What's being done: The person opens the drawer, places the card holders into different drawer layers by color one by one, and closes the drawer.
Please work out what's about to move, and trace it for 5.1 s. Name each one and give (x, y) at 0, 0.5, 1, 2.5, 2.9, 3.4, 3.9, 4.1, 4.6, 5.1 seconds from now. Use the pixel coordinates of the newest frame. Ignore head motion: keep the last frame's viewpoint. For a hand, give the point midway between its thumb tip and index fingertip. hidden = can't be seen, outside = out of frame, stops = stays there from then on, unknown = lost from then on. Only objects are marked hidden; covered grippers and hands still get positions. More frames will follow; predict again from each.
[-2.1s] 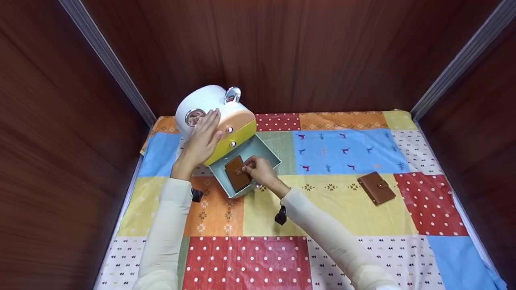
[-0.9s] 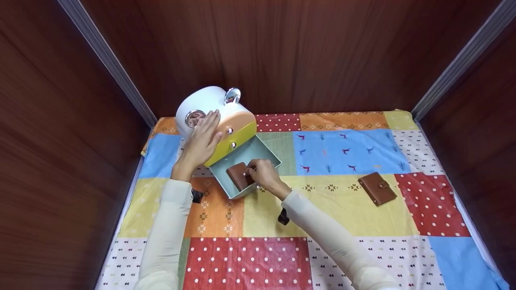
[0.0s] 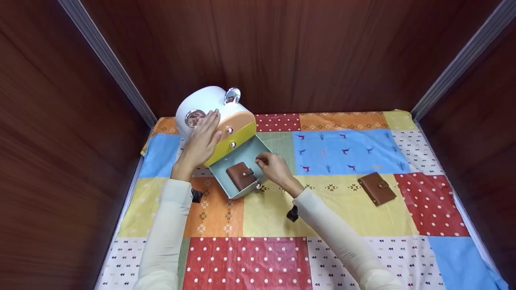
right hand: (260, 159) (269, 153) (279, 151) (313, 146) (325, 145) (338, 145) (350, 146) (356, 147) (369, 150) (381, 155)

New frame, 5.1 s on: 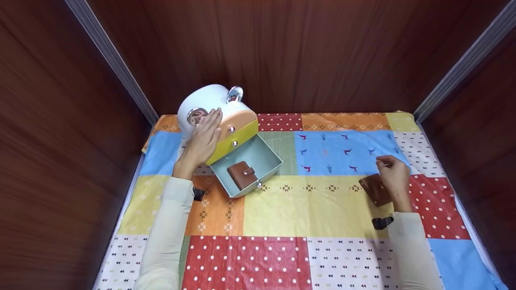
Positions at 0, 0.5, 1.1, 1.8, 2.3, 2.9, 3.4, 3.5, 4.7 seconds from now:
brown leather card holder: (377, 190) (377, 190) (376, 190) (376, 190) (376, 189) (374, 187) (374, 185) (373, 185) (368, 180)
right hand: (382, 157) (388, 165) (386, 175) (385, 182) (385, 182) (386, 178) (388, 180) (387, 180) (380, 174)

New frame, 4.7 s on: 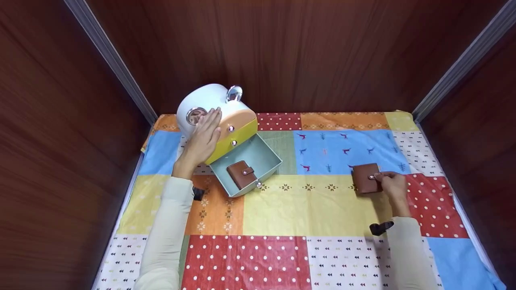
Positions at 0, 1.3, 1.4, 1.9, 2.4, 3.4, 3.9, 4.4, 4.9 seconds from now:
brown leather card holder: (367, 179) (355, 166) (353, 165) (346, 161) (339, 159) (324, 157) (315, 156) (305, 154) (295, 153)
right hand: (379, 173) (367, 159) (366, 158) (359, 154) (352, 151) (335, 149) (326, 148) (316, 146) (306, 144)

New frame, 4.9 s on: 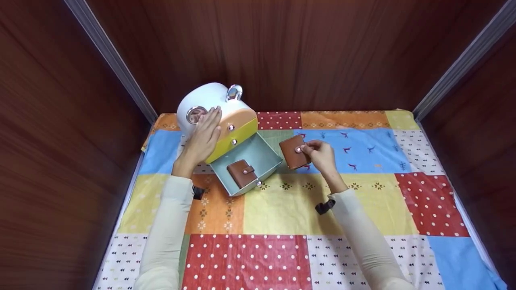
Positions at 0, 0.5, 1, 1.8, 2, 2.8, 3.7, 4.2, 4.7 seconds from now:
brown leather card holder: (295, 152) (290, 151) (280, 151) (269, 152) (266, 153) (257, 159) (257, 161) (255, 156) (255, 156)
right hand: (306, 143) (300, 143) (291, 143) (278, 145) (275, 146) (268, 152) (269, 157) (272, 158) (273, 173)

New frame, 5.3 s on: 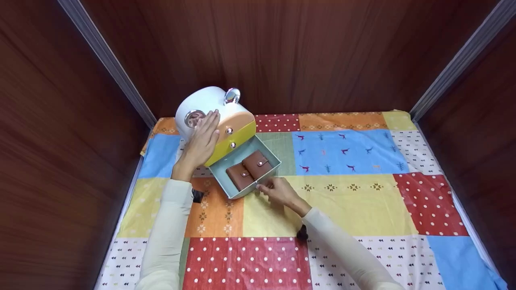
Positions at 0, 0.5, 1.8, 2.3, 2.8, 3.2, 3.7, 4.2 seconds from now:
pale green drawer with a silver knob: (245, 168) (245, 168) (244, 165) (242, 163) (240, 162) (239, 160) stops
right hand: (264, 186) (262, 187) (260, 181) (256, 177) (253, 174) (251, 171) (249, 169) (246, 166)

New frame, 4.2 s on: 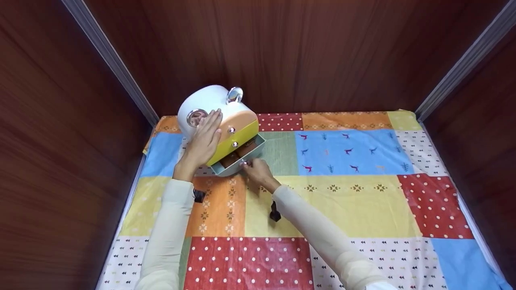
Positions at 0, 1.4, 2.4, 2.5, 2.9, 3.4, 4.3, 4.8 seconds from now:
right hand: (248, 165) (243, 159) (242, 158) (242, 158) (241, 157) (241, 158) (244, 157) (258, 156)

